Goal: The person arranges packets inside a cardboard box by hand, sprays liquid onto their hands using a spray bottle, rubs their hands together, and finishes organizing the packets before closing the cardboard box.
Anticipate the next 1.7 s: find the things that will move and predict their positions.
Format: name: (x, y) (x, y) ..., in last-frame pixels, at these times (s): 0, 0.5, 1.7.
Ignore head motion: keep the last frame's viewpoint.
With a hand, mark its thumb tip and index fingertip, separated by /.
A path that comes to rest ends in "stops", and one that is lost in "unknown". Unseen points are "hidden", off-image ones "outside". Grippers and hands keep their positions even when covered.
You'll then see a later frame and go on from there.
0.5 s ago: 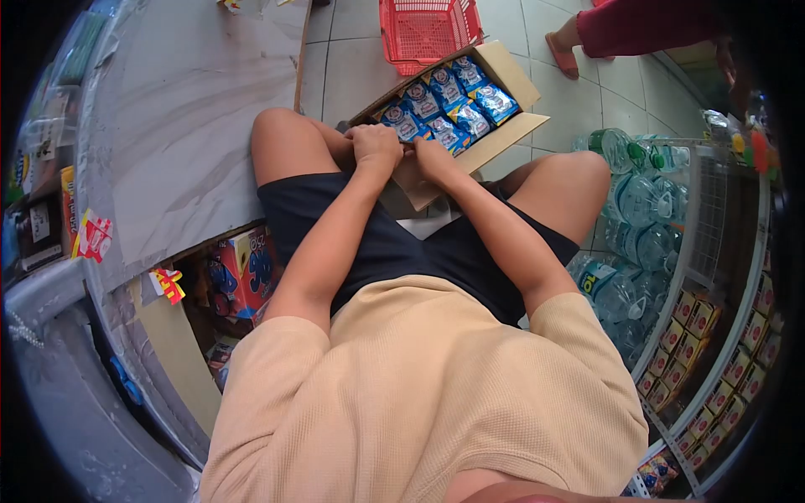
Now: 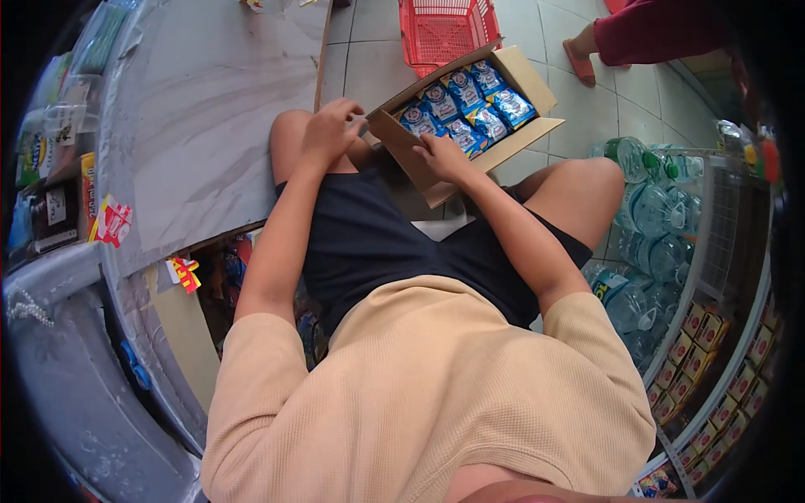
left hand: (359, 123)/(359, 115) (398, 140)/(388, 128) (432, 133)/(409, 105)
right hand: (414, 151)/(425, 149) (426, 174)/(439, 158) (443, 142)/(444, 120)

